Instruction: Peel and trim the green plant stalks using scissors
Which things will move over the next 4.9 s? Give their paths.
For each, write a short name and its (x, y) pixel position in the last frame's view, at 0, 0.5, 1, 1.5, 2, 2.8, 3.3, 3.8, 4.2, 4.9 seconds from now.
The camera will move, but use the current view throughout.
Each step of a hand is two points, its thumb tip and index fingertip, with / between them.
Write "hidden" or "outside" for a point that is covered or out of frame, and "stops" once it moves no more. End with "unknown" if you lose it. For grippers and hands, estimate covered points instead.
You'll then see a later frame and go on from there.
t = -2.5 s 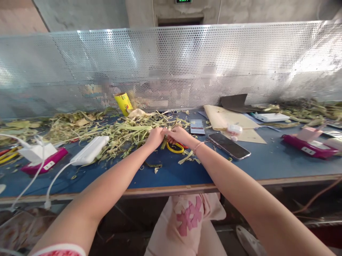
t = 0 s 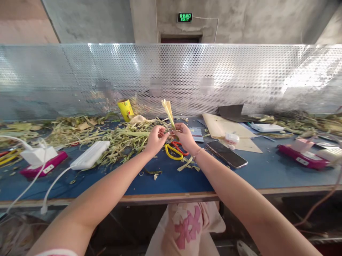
scissors with yellow and red handles: (172, 149) (172, 149) (172, 149) (173, 148) (178, 138) (169, 137) (167, 137) stops
pale green plant stalk: (170, 116) (157, 120) (157, 124) (155, 122) (140, 116) (142, 115) stops
left hand: (167, 133)/(165, 131) (166, 130)/(165, 131) (159, 134)/(161, 131) (158, 135)/(158, 130) (146, 127)/(144, 125) (147, 125)/(145, 125) (149, 126)/(147, 124) (149, 127)/(148, 120) stops
right hand: (172, 131)/(174, 127) (166, 137)/(167, 132) (176, 148)/(178, 149) (176, 151)/(177, 149) (180, 146)/(181, 146) (166, 140)/(167, 143) (166, 141)/(171, 145) (164, 142)/(171, 146) (163, 142)/(169, 146) (162, 142)/(168, 146)

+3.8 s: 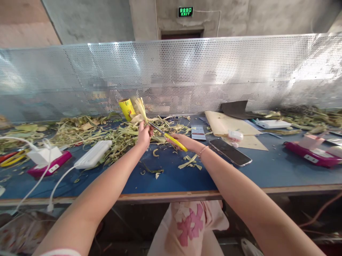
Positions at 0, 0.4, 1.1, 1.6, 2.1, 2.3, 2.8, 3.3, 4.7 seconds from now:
scissors with yellow and red handles: (167, 136) (167, 136) (167, 138) (167, 137) (166, 137) (166, 137) (168, 134) (173, 128) (174, 130)
pale green plant stalk: (143, 114) (144, 115) (145, 114) (146, 114) (145, 114) (145, 114) (146, 114) (153, 115) (154, 117)
left hand: (150, 125)/(149, 119) (151, 125)/(148, 117) (151, 125)/(148, 118) (152, 124)/(149, 118) (152, 124)/(149, 118) (152, 124)/(150, 118) (153, 125)/(149, 118) (154, 126)/(150, 121) (155, 129)/(154, 127)
right hand: (165, 141)/(172, 145) (164, 140)/(170, 145) (163, 141)/(169, 145) (165, 139)/(170, 144) (165, 140)/(167, 144) (166, 141)/(166, 143) (163, 135)/(169, 146) (174, 134)/(180, 131) (178, 136)/(181, 130)

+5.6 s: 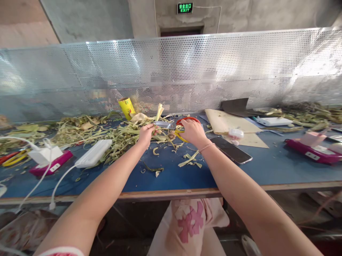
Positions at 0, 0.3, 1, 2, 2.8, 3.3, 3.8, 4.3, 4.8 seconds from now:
scissors with yellow and red handles: (174, 128) (174, 128) (174, 129) (177, 146) stops
pale green plant stalk: (158, 117) (161, 119) (160, 118) (170, 120) (171, 122) (168, 124) (171, 123) (167, 124) (171, 124)
left hand: (156, 127)/(158, 126) (156, 128)/(158, 126) (155, 128)/(157, 124) (163, 138)/(166, 134) (165, 126)/(167, 128) (165, 126)/(165, 129) (168, 129)/(166, 131) (164, 127)/(161, 126) (166, 130)/(168, 127)
right hand: (180, 132)/(181, 126) (180, 132)/(181, 126) (178, 133)/(180, 132) (172, 126)/(173, 125) (171, 124)/(173, 128) (171, 124)/(172, 128) (171, 122)/(174, 127) (171, 123)/(172, 127) (169, 129)/(170, 128)

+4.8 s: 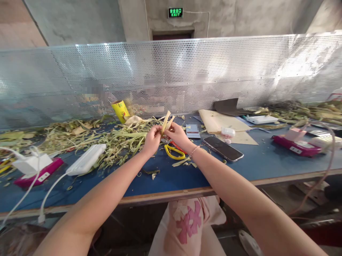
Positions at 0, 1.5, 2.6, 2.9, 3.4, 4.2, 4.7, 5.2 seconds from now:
pale green plant stalk: (165, 126) (167, 123) (164, 125) (163, 125) (163, 125) (160, 126) (157, 128) (157, 125)
left hand: (161, 132)/(163, 129) (166, 133)/(164, 132) (164, 132)/(161, 130) (164, 131)/(158, 130) (164, 131)/(158, 129) (162, 127)/(160, 130) (157, 127)/(157, 127) (155, 131)/(158, 126)
right hand: (164, 131)/(165, 130) (171, 120)/(175, 123) (171, 123)/(172, 124) (170, 124)/(170, 126) (170, 123)/(171, 125) (168, 125)/(166, 126) (162, 140)/(159, 142) (165, 130)/(161, 128)

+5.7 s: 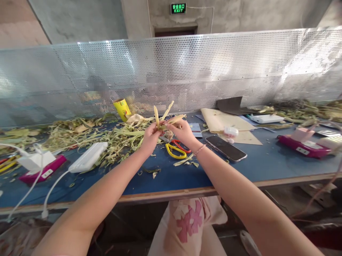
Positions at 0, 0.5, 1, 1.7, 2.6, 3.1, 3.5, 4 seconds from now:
left hand: (163, 131)/(165, 122) (167, 130)/(165, 123) (164, 127)/(165, 125) (163, 126)/(159, 122) (164, 128)/(164, 123) (166, 129)/(163, 126) (157, 126)/(154, 123) (162, 128)/(158, 125)
right hand: (166, 124)/(165, 127) (172, 121)/(175, 127) (173, 117)/(178, 110) (166, 127)/(166, 127) (161, 128)/(164, 136) (165, 127)/(164, 124) (165, 136)/(157, 133) (162, 130)/(163, 123)

